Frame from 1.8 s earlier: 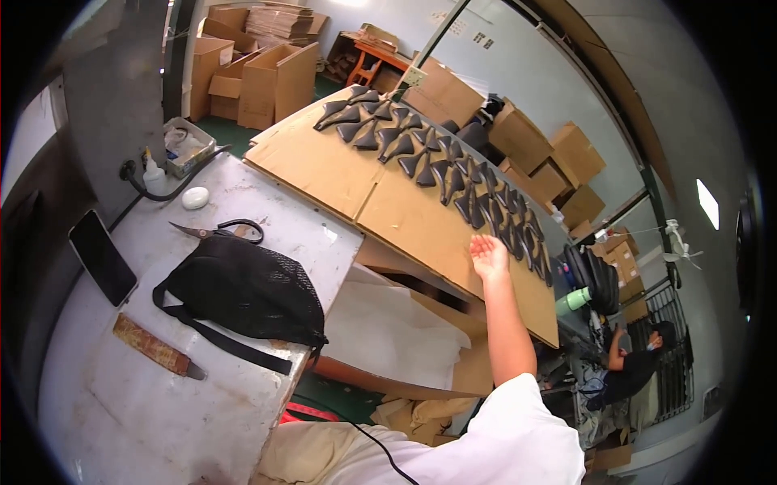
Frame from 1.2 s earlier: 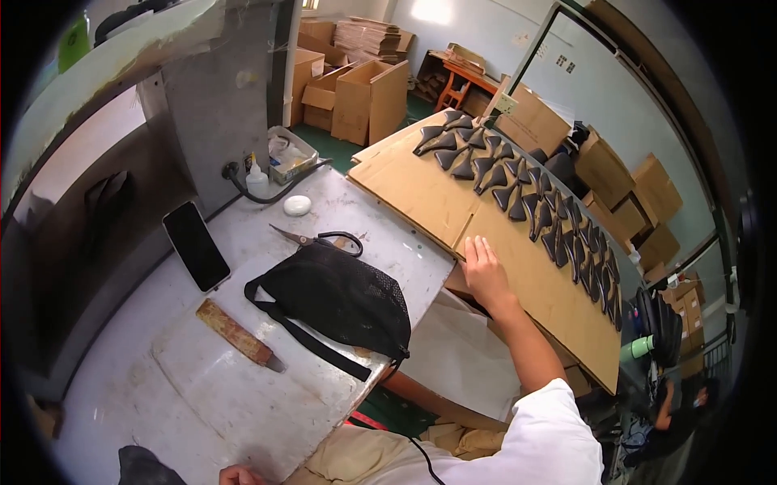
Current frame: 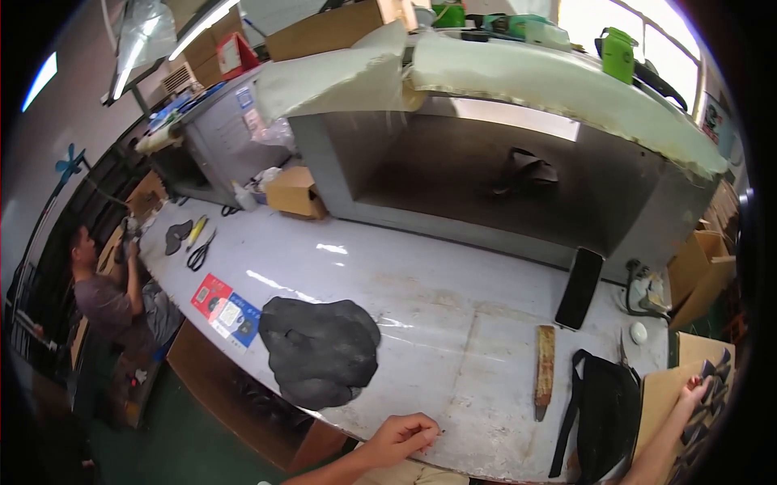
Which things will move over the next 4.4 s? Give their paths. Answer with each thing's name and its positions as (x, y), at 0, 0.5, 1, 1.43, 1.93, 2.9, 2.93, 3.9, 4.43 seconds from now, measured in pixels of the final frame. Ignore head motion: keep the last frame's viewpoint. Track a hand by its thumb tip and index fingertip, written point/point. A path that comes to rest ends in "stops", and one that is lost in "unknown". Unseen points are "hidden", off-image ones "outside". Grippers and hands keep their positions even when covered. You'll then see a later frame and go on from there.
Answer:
black padded bicycle saddle base: hidden hidden hidden (448, 443) (330, 384) (417, 409) stops
left hand: (430, 433)/(438, 434) (447, 425)/(448, 429) (437, 420)/(444, 425) (397, 405)/(413, 413) (377, 389)/(383, 401) (330, 352)/(325, 352) (330, 352)/(325, 351) (247, 321)/(250, 322) (218, 388)/(216, 386)

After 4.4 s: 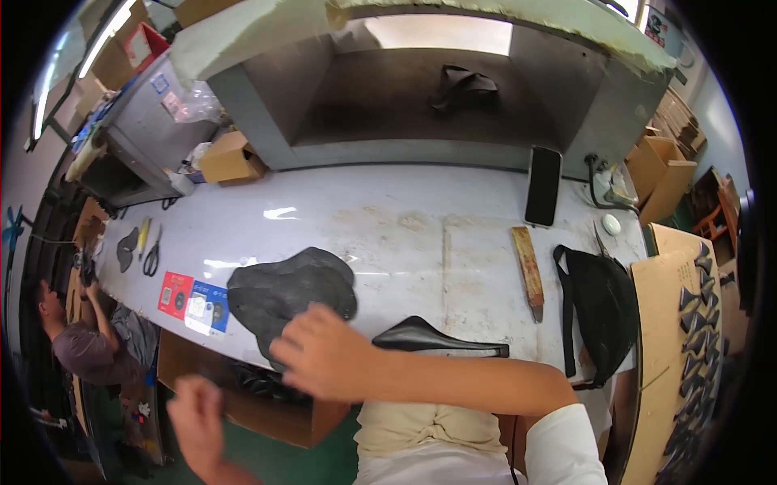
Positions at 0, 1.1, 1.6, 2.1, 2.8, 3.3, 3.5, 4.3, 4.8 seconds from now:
black padded bicycle saddle base: (425, 339) (488, 329) (463, 348) (460, 348) (433, 378) (461, 381) (466, 366) (537, 405) (555, 398)
black slotted saddle cover: (291, 303) (434, 369) (423, 363) (420, 365) (432, 365) (445, 413) (423, 366) (540, 425) (561, 423)
left hand: (212, 389)/(209, 388) (412, 412)/(402, 365) (400, 393)/(382, 338) (394, 392)/(383, 337) (380, 368)/(369, 346) (431, 455)/(437, 451) (472, 443)/(482, 436) (439, 400)/(443, 398) (452, 402)/(460, 402)
right hand: (301, 379)/(296, 351) (523, 368)/(536, 380) (506, 359)/(526, 367) (501, 356)/(520, 366) (515, 350)/(506, 361) (493, 372)/(476, 351) (491, 385)/(495, 363) (483, 389)/(489, 374) (493, 422)/(496, 403)

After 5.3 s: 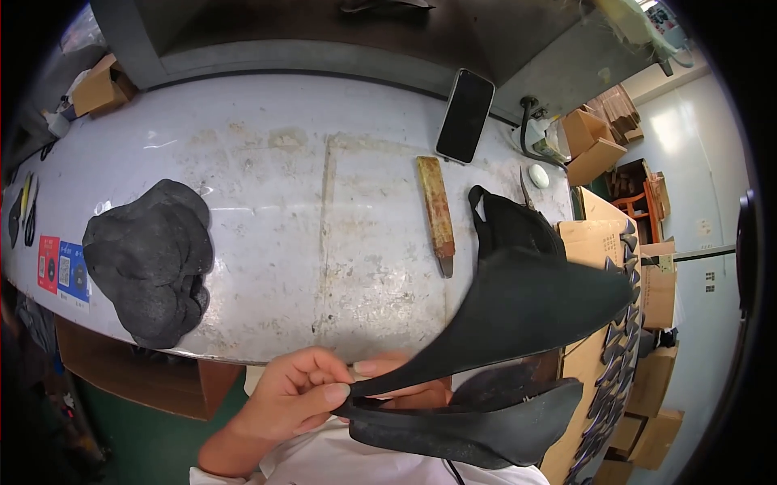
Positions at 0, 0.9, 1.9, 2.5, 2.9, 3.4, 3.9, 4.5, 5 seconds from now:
black padded bicycle saddle base: (486, 370) (465, 356) (443, 359) (451, 363) (438, 351) (396, 362) (396, 364) (394, 367) (374, 408)
black slotted saddle cover: (492, 390) (473, 366) (456, 351) (463, 355) (449, 355) (399, 356) (408, 347) (410, 374) (390, 427)
left hand: (344, 391)/(352, 383) (353, 409)/(356, 395) (337, 412)/(359, 379) (338, 416)/(358, 382) (344, 421)/(361, 384) (345, 361)/(315, 294) (349, 352)/(325, 298) (333, 373)/(304, 309) (323, 391)/(322, 332)
right hand: (376, 409)/(362, 381) (369, 414)/(379, 403) (399, 376)/(399, 376) (411, 372)/(384, 369) (378, 391)/(383, 374) (403, 387)/(388, 393) (413, 399)/(394, 405) (424, 390)/(399, 398) (394, 392)/(405, 377)

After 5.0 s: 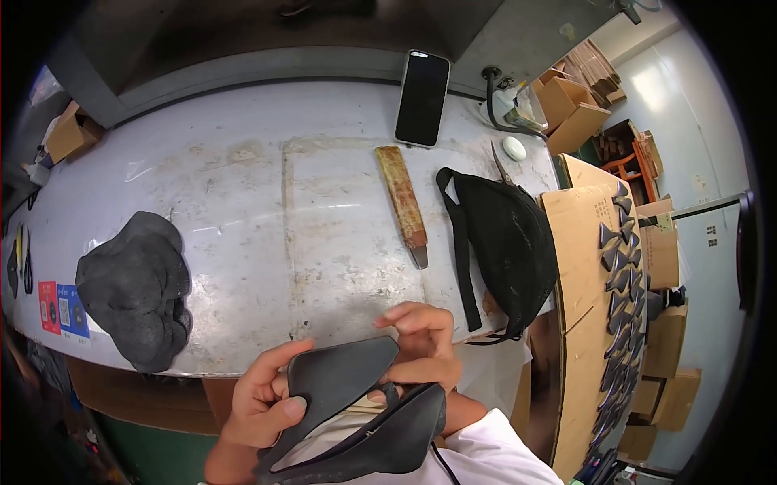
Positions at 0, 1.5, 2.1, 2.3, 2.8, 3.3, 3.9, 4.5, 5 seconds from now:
black padded bicycle saddle base: (352, 412) (347, 437) (369, 403) (352, 390) (335, 362) (334, 383) (349, 392) (371, 414) (349, 435)
black slotted saddle cover: (370, 430) (343, 465) (387, 428) (388, 410) (343, 345) (354, 376) (363, 386) (397, 396) (370, 413)
left hand: (301, 399)/(297, 340) (349, 430)/(348, 398) (351, 415)/(339, 363) (337, 407)/(276, 339) (347, 432)/(223, 333) (224, 455)/(234, 409) (301, 434)/(303, 358) (350, 450)/(368, 398) (332, 461)/(350, 401)
right hand: (369, 396)/(379, 380) (352, 436)/(375, 422) (361, 424)/(395, 334) (358, 389)/(382, 317) (354, 405)/(350, 391) (409, 332)/(378, 357) (356, 386)/(343, 374) (413, 393)/(381, 410) (380, 416)/(384, 410)

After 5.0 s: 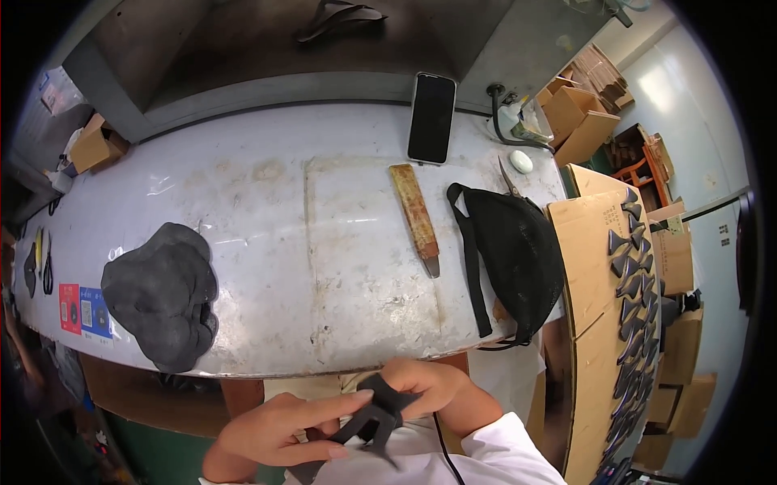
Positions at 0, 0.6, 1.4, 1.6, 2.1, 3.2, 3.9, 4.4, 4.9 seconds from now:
black padded bicycle saddle base: (362, 430) (367, 435) (374, 428) (378, 422) (376, 408) (388, 383) (396, 393) (374, 359) (386, 363)
black slotted saddle cover: (382, 410) (387, 405) (391, 393) (398, 395) (388, 385) (394, 364) (402, 372) (369, 354) (383, 338)
left hand: (345, 454)/(364, 396) (352, 439)/(371, 389) (359, 425)/(372, 379) (359, 423)/(366, 371) (343, 417)/(352, 379) (342, 418)/(336, 371) (352, 431)/(358, 376) (332, 398)/(314, 341) (352, 408)/(338, 353)
right hand: (392, 414)/(396, 409) (374, 400)/(383, 392) (363, 402)/(371, 391) (379, 393)/(383, 379) (361, 414)/(356, 386) (364, 419)/(349, 399) (365, 433)/(350, 399) (350, 427)/(324, 371) (363, 379)/(371, 298)

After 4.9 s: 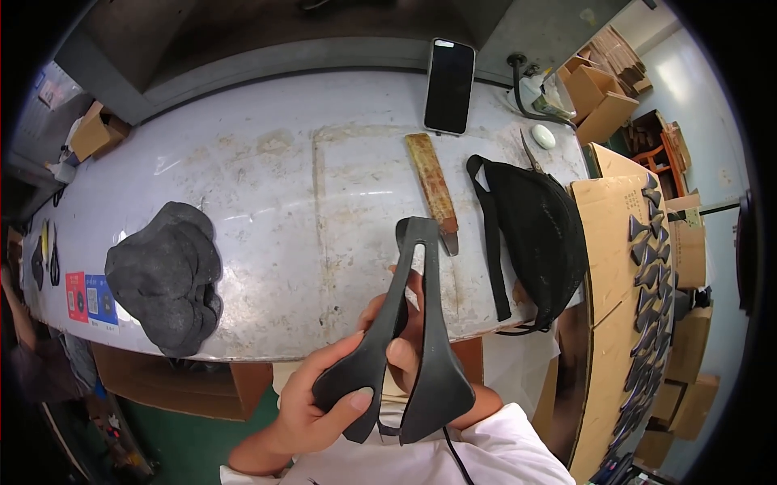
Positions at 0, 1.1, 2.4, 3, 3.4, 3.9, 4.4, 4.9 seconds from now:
black padded bicycle saddle base: (401, 349) (309, 275) (295, 327) (285, 360) (291, 370) (289, 389) (314, 374) (332, 392)
black slotted saddle cover: (398, 321) (301, 252) (285, 309) (281, 348) (286, 357) (277, 376) (314, 361) (335, 379)
left hand: (363, 397)/(350, 337) (300, 338)/(237, 292) (290, 339)/(257, 293) (341, 402)/(331, 327) (354, 395)/(344, 318) (360, 421)/(360, 376) (350, 390)/(308, 313) (367, 431)/(367, 409)
right hand: (375, 367)/(386, 277) (364, 357)/(371, 398) (359, 407)/(361, 376) (342, 357)/(359, 354) (354, 346)/(357, 361) (342, 354)/(346, 370) (365, 328)/(368, 342) (349, 371)/(352, 380)

